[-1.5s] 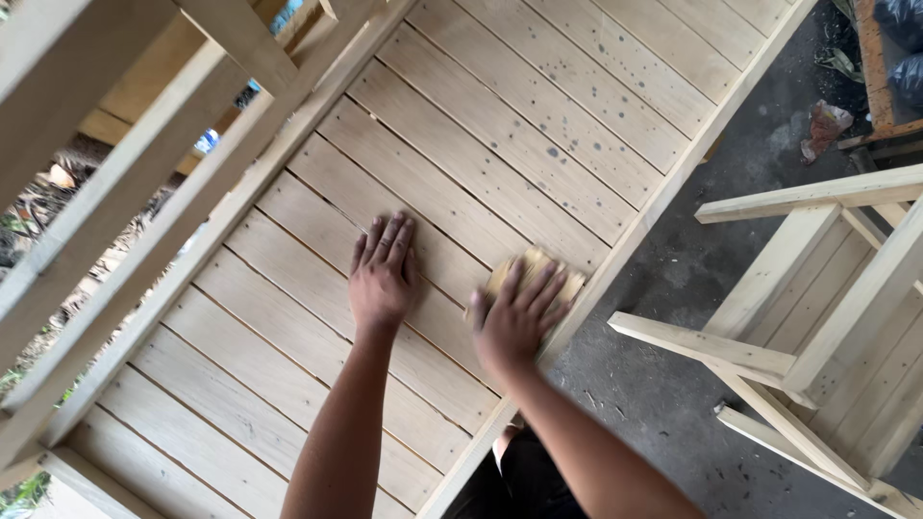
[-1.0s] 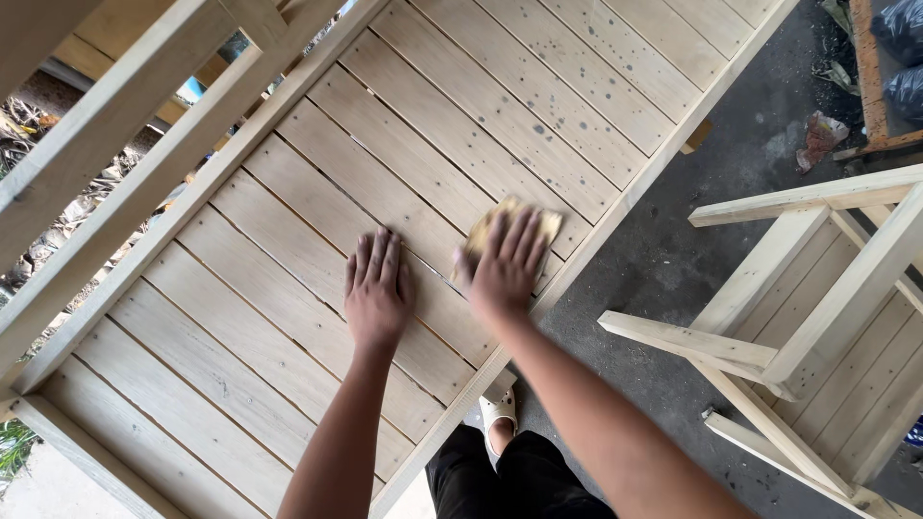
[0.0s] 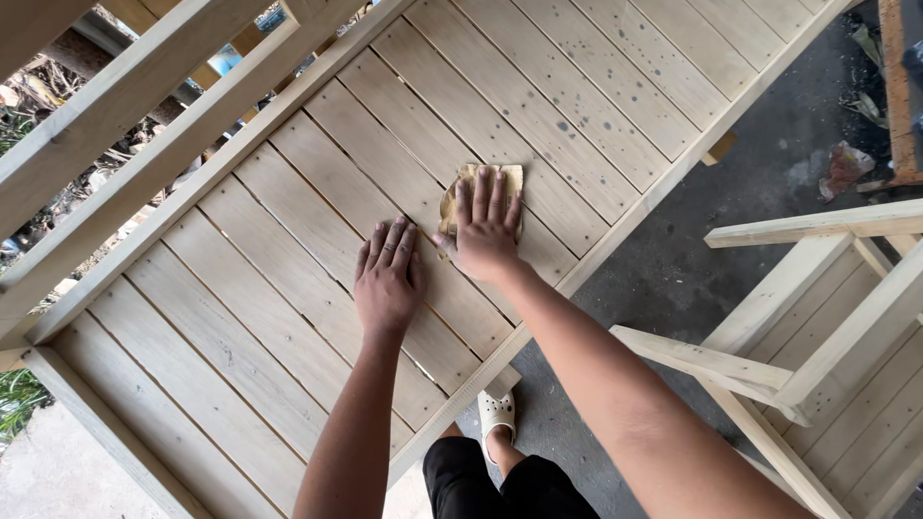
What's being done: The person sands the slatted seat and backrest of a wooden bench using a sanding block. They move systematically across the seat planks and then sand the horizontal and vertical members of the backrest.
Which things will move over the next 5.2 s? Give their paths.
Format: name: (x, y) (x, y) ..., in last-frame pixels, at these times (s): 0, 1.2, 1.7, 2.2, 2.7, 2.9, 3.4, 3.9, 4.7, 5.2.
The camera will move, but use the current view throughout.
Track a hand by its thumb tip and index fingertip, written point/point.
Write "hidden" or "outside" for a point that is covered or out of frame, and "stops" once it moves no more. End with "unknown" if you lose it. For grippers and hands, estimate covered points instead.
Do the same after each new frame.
folded yellow-brown sandpaper: (483, 203) (502, 249) (452, 197) (454, 209) (431, 203) (430, 199) (362, 133) (395, 211) (390, 213) (386, 211)
left hand: (410, 253)/(408, 222) (416, 255)/(414, 226) (420, 262)/(415, 232) (422, 263)/(417, 233) (426, 266)/(417, 234) (410, 257)/(413, 234) (404, 125)/(368, 97) (430, 201)/(392, 180) (422, 188)/(388, 161) (422, 188)/(392, 158)
right hand: (437, 238)/(465, 184) (478, 289)/(484, 238) (421, 165)/(424, 119) (421, 184)/(427, 141) (394, 175)/(401, 138) (413, 150)/(418, 117) (479, 164)/(473, 126) stops

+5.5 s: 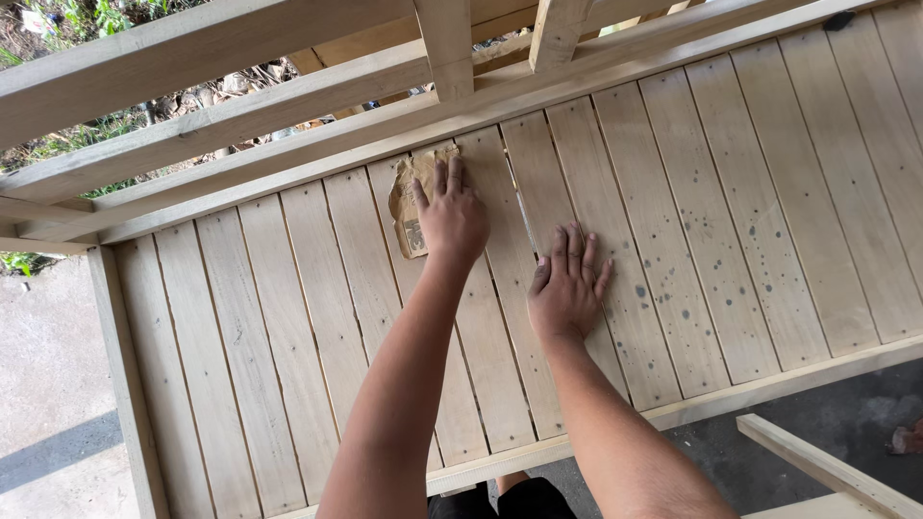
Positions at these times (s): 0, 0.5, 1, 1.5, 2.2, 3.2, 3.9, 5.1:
folded yellow-brown sandpaper: (427, 199) (436, 233) (430, 215) (435, 225) (491, 285) (492, 235) (457, 187) (386, 224)
left hand: (474, 202)/(461, 173) (488, 221)/(468, 195) (452, 187)/(427, 157) (433, 182)/(431, 162) (511, 302)/(513, 264) (510, 252)/(512, 224) (484, 186)/(475, 152) (415, 220)/(403, 185)
right hand: (546, 261)/(563, 227) (544, 261)/(561, 227) (546, 260)/(564, 226) (545, 262)/(563, 229) (546, 263)/(562, 229) (546, 266)/(561, 233) (553, 263)/(567, 229) (476, 230)/(510, 198)

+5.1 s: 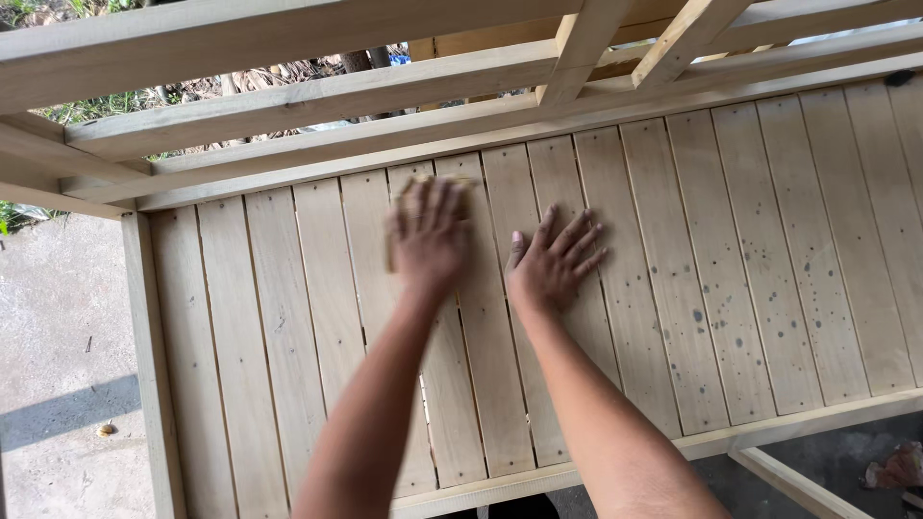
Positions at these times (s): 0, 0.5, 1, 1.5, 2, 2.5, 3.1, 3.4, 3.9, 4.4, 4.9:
folded yellow-brown sandpaper: (428, 221) (423, 244) (466, 260) (484, 271) (501, 212) (515, 279) (541, 202) (548, 270) (547, 253) (548, 240) (559, 208)
left hand: (459, 221)/(450, 183) (451, 278)/(459, 242) (486, 299)/(500, 262) (503, 316)/(517, 281) (518, 187)/(519, 169) (534, 280)/(539, 248) (564, 210)/(559, 174) (575, 256)/(572, 226) (572, 235)/(566, 206) (571, 225)/(566, 202) (582, 193)/(571, 170)
right hand: (519, 237)/(557, 209) (545, 250)/(566, 219) (545, 248)/(565, 218) (558, 269)/(568, 234) (576, 295)/(602, 267) (572, 296)/(596, 269) (572, 297)/(597, 269) (571, 301)/(594, 269) (574, 295)/(597, 268) (573, 295)/(599, 268) (583, 296)/(608, 270)

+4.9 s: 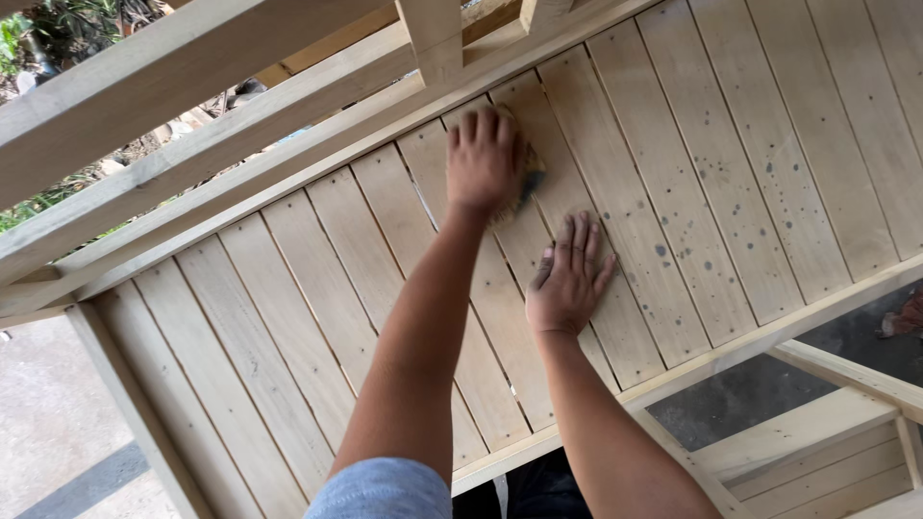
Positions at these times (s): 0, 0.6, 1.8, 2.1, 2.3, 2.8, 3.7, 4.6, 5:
folded yellow-brown sandpaper: (505, 166) (510, 216) (508, 261) (504, 250) (497, 293) (499, 304) (510, 361) (473, 364) (453, 311)
left hand: (524, 143)/(507, 122) (523, 206)/(512, 172) (359, 277)/(334, 254) (359, 276)/(335, 256) (360, 276)/(337, 256) (365, 278)/(341, 258) (357, 275)/(334, 254) (365, 267)/(340, 251) (371, 273)/(348, 255)
right hand: (551, 250)/(571, 216) (549, 251)/(568, 219) (458, 268)/(457, 213) (452, 254)/(446, 204) (447, 308)/(440, 252) (451, 311)/(450, 255) (459, 366)/(464, 306) (426, 389)/(415, 333) (405, 337)/(394, 276)

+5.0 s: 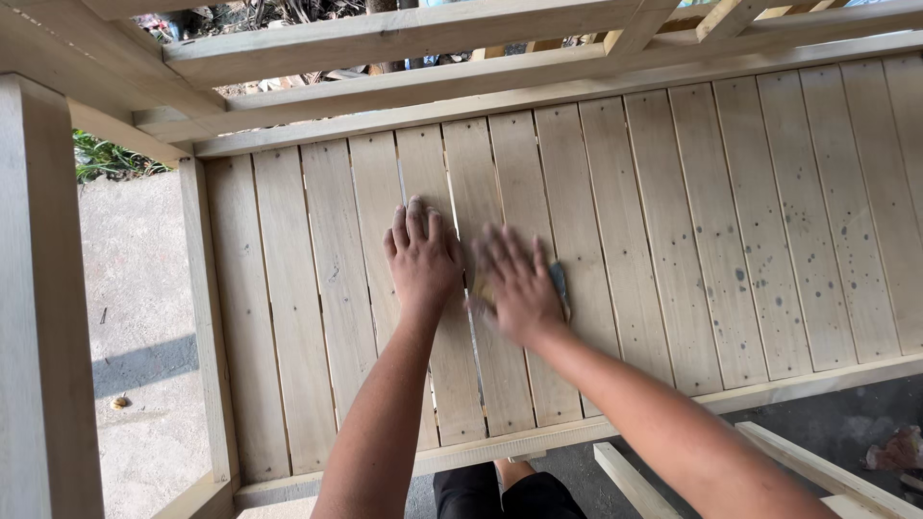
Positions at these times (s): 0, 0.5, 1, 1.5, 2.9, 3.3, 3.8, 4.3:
folded yellow-brown sandpaper: (521, 288) (521, 241) (521, 215) (506, 216) (463, 215) (470, 188) (490, 175) (494, 214)
left hand: (448, 234)/(430, 212) (453, 238)/(437, 218) (450, 241)/(438, 221) (457, 239)/(440, 217) (400, 232)/(389, 198) stops
right hand: (465, 301)/(475, 240) (468, 261)/(470, 205) (473, 240)/(464, 184) (466, 232)/(452, 185) (429, 230)/(433, 183) (435, 202)/(448, 155) (448, 178)/(483, 139) (451, 230)/(469, 177)

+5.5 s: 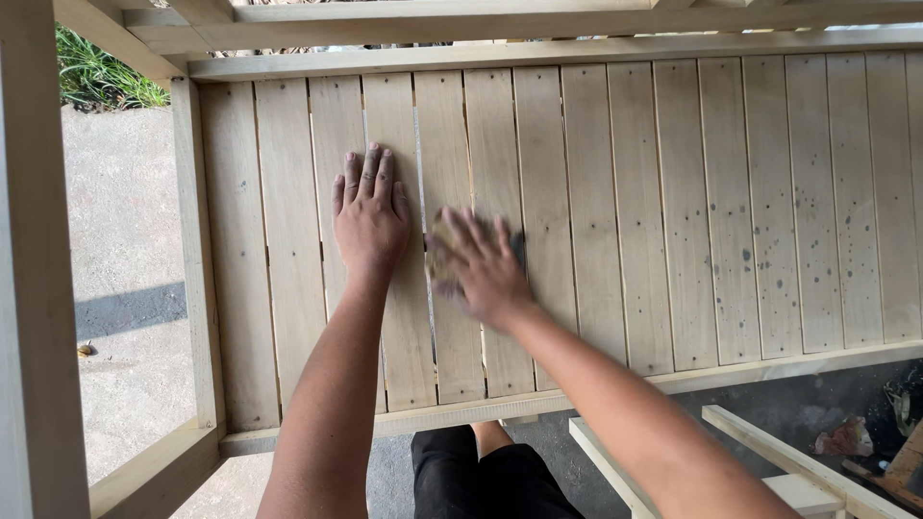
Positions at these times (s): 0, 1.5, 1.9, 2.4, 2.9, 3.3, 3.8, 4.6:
folded yellow-brown sandpaper: (477, 259) (458, 256) (450, 308) (450, 301) (443, 257) (421, 295) (406, 280) (456, 333)
left hand: (392, 182)/(382, 148) (394, 236)/(392, 200) (393, 280)/(396, 251) (389, 291)/(395, 263) (376, 280)/(363, 245) (337, 285)/(343, 256) (318, 279)/(309, 243) (297, 283)/(297, 250)
right hand: (433, 282)/(429, 228) (421, 262)/(429, 213) (418, 334)/(415, 282) (424, 323)/(409, 278) (405, 291)/(398, 241) (390, 333)/(375, 282) (379, 314)/(358, 269) (445, 385)/(405, 367)

